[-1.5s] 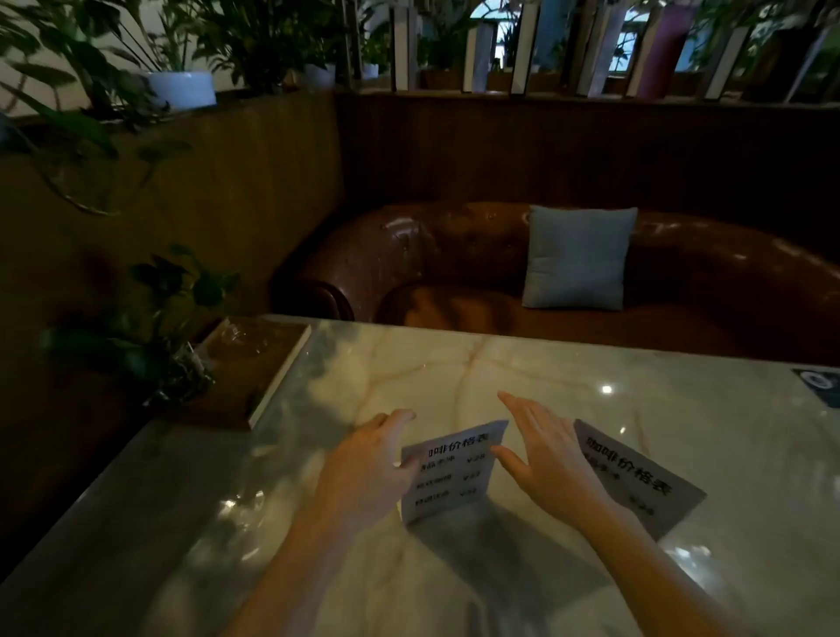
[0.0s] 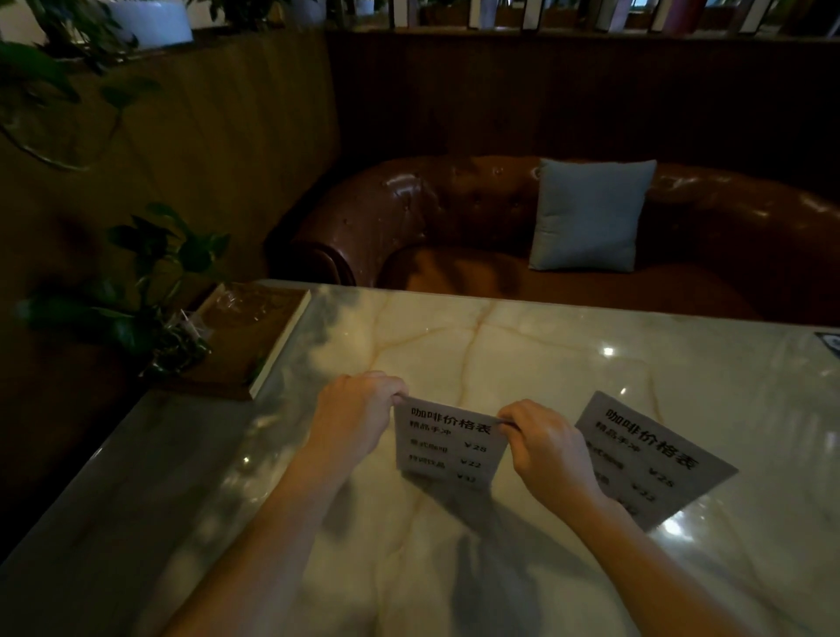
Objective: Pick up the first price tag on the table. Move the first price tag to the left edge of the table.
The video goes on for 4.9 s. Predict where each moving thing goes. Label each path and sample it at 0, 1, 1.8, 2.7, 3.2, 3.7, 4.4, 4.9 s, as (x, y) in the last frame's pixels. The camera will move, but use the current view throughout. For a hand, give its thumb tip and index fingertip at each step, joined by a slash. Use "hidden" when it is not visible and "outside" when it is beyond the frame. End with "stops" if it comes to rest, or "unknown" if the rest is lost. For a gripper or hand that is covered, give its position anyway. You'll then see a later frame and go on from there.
white coffee price sign: (646, 461) (646, 461) (652, 471) (687, 467) (666, 493) (665, 498) (641, 493) (641, 493)
left hand: (404, 394)/(410, 395) (451, 394)/(452, 346) (616, 411)/(621, 385) (611, 391)/(618, 412) (584, 426)/(587, 442) (587, 436)/(583, 447) (499, 416)/(494, 396) (408, 407)/(402, 406)
right hand: (500, 423)/(499, 423) (531, 425)/(537, 397) (724, 476)/(735, 464) (762, 450)/(755, 456) (734, 459)/(725, 462) (722, 464)/(720, 474) (591, 435)/(596, 397) (482, 426)/(487, 395)

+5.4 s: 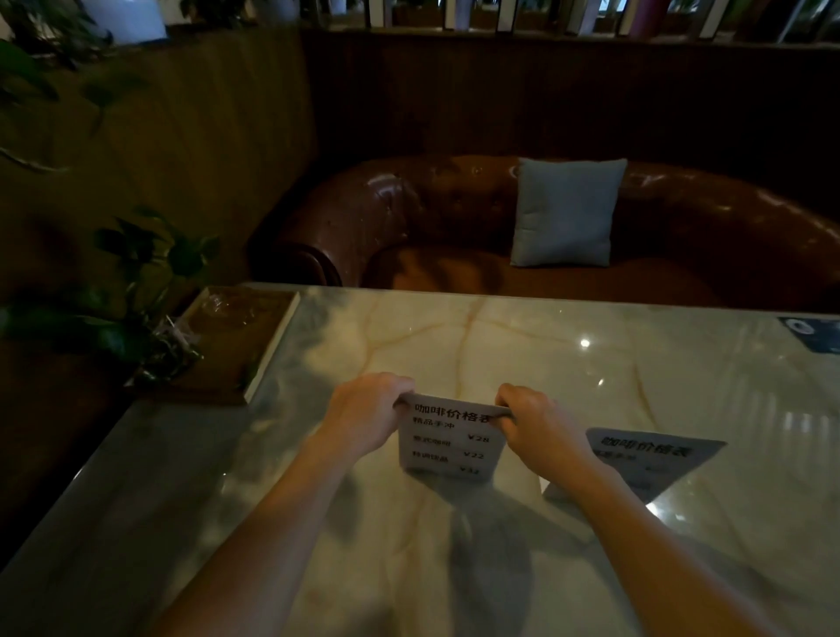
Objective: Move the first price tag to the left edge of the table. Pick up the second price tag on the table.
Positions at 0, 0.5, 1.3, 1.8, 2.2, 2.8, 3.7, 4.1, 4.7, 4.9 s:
white coffee price sign: (450, 437) (427, 424) (92, 562) outside outside outside outside stops
white coffee price sign: (639, 465) (639, 465) (639, 465) (639, 465) (639, 465) (639, 465) (639, 465) (639, 465) (654, 477) (653, 476)
left hand: (407, 401)/(405, 406) (373, 392)/(381, 396) (53, 555)/(70, 551) outside outside outside (277, 440)/(271, 403) (497, 419)/(491, 389) (607, 437)/(586, 418) (591, 430)/(582, 433)
right hand: (496, 407)/(497, 414) (470, 380)/(471, 388) (175, 447)/(183, 439) outside/(10, 500) outside outside (378, 413)/(375, 359) (618, 428)/(616, 370) (704, 452)/(703, 426) (701, 444)/(703, 450)

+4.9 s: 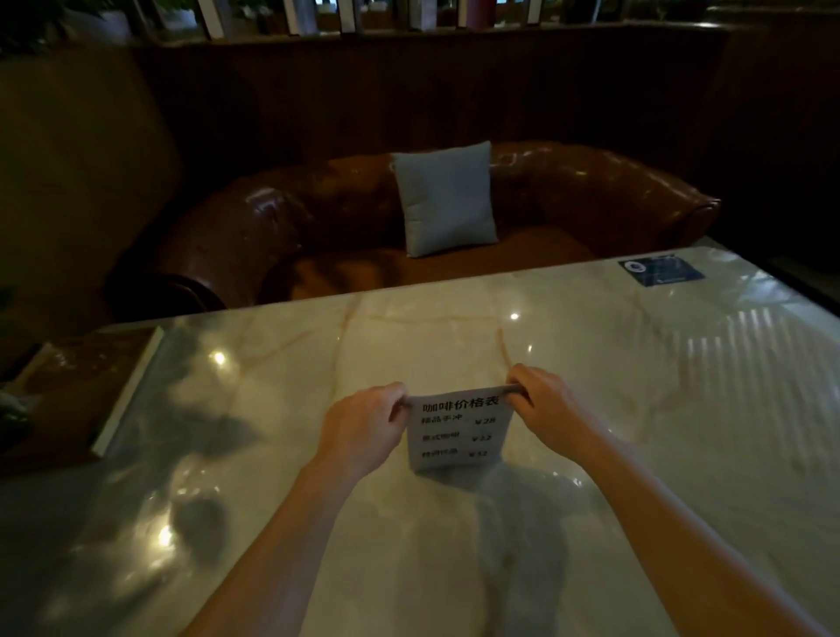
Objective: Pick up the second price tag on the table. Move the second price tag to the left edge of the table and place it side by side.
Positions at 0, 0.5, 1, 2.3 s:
white coffee price sign: (458, 428) (418, 421) (233, 445) outside
left hand: (411, 400)/(407, 404) (368, 398)/(367, 401) (186, 434)/(182, 439) outside
right hand: (506, 389)/(509, 394) (472, 376)/(470, 383) (298, 382)/(299, 386) outside

